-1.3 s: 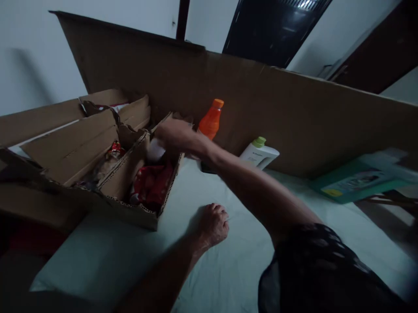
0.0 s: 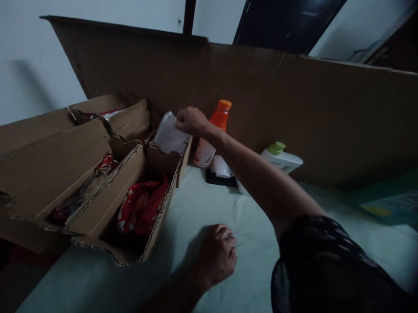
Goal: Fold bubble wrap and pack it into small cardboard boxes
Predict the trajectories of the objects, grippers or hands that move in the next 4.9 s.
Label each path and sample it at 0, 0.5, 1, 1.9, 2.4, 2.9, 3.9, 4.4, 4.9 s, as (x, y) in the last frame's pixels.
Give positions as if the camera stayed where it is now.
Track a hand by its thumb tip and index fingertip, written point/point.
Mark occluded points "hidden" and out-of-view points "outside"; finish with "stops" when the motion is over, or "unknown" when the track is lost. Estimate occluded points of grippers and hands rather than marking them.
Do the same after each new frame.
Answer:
wide white bubble wrap piece: (169, 135) (248, 167) (222, 166) (215, 166) (207, 166) stops
crumpled bubble wrap piece: hidden hidden hidden hidden hidden (141, 120) (224, 157) (225, 159) (225, 161)
folded bubble wrap strip: hidden hidden hidden (133, 161) (133, 161) (133, 161) (133, 161) (143, 139) (157, 109)
right hand: (183, 125)/(181, 125) (256, 152)/(257, 150) (231, 164)/(229, 163) unknown

